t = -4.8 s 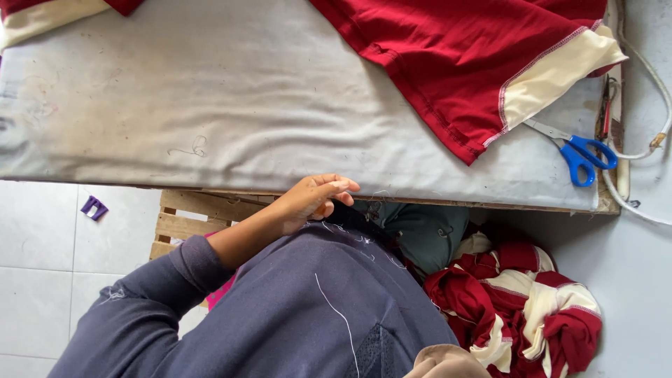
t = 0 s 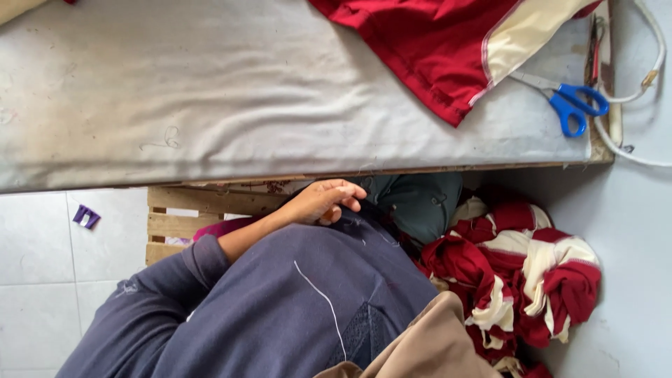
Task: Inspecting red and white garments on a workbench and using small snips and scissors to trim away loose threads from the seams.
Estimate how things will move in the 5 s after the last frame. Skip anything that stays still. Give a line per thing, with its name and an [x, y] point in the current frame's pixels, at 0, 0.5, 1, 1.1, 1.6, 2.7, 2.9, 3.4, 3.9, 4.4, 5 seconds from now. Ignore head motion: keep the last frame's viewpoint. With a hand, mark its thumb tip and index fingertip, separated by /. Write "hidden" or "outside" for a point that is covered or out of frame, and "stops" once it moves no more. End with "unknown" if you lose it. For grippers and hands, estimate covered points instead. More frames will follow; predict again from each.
red and cream shorts: [462, 37] [462, 37] [462, 37] [462, 37] [462, 37] [462, 37] [462, 37] [462, 37] [462, 37] outside [451, 12]
blue-handled scissors: [559, 94] [559, 94] [559, 94] [559, 94] [559, 94] [559, 94] [559, 94] [559, 94] [559, 94] [544, 141] [442, 207]
small green roll-on bottle: hidden hidden [533, 295] [498, 240] [455, 210] [443, 219] [437, 218] [612, 141] [620, 83] [609, 97] [609, 97]
gold bottle cap: hidden hidden [399, 164] [415, 171] [426, 185] hidden hidden [614, 116] [621, 64] [613, 67] [613, 67]
left hand: [351, 189]/[360, 193] [355, 181]/[364, 190] [396, 156]/[394, 149] [414, 159]/[411, 160] [439, 165]/[429, 176] [440, 194]/[414, 187] [445, 196]/[420, 192] [426, 129]/[430, 107] [421, 117]/[427, 114] [436, 87]/[411, 102] [387, 122]/[376, 133]

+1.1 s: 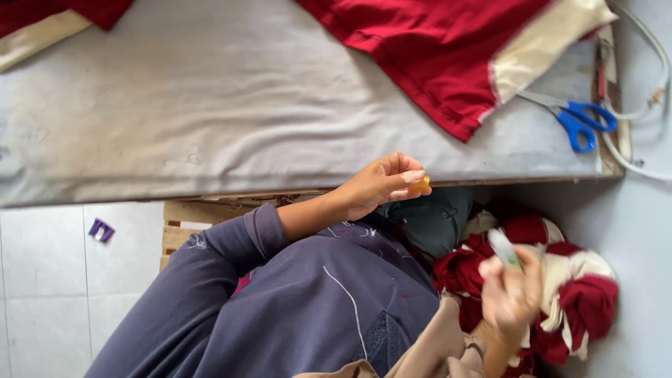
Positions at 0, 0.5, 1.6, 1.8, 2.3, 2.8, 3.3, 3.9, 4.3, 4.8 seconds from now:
red and cream shorts: [467, 44] [467, 44] [467, 44] [467, 44] [467, 44] [467, 44] [461, 17] [453, 44] [437, 64] [436, 66]
blue-handled scissors: [569, 111] [569, 111] [569, 111] [569, 111] [569, 111] [569, 111] [548, 156] [450, 220] [429, 214] [431, 212]
small green roll-on bottle: [506, 253] [462, 223] [451, 233] [445, 231] [616, 155] [620, 100] [611, 113] stops
gold bottle cap: [422, 186] [433, 199] hidden hidden [617, 131] [620, 82] [612, 85] stops
left hand: [421, 174]/[419, 175] [446, 180]/[436, 190] [448, 208]/[421, 202] [452, 210]/[428, 206] [432, 145]/[436, 125] [428, 134]/[432, 131] [441, 106]/[417, 120] [394, 139]/[385, 150] [385, 143]/[393, 146] [387, 148]/[397, 153]
right hand: [501, 266]/[511, 252] [460, 234]/[476, 221] [454, 240]/[445, 229] [452, 238]/[438, 228] [612, 168]/[619, 159] [592, 122]/[614, 110] [554, 190]/[561, 180] [431, 249]/[434, 242] [411, 249]/[439, 234] [423, 237]/[445, 235]

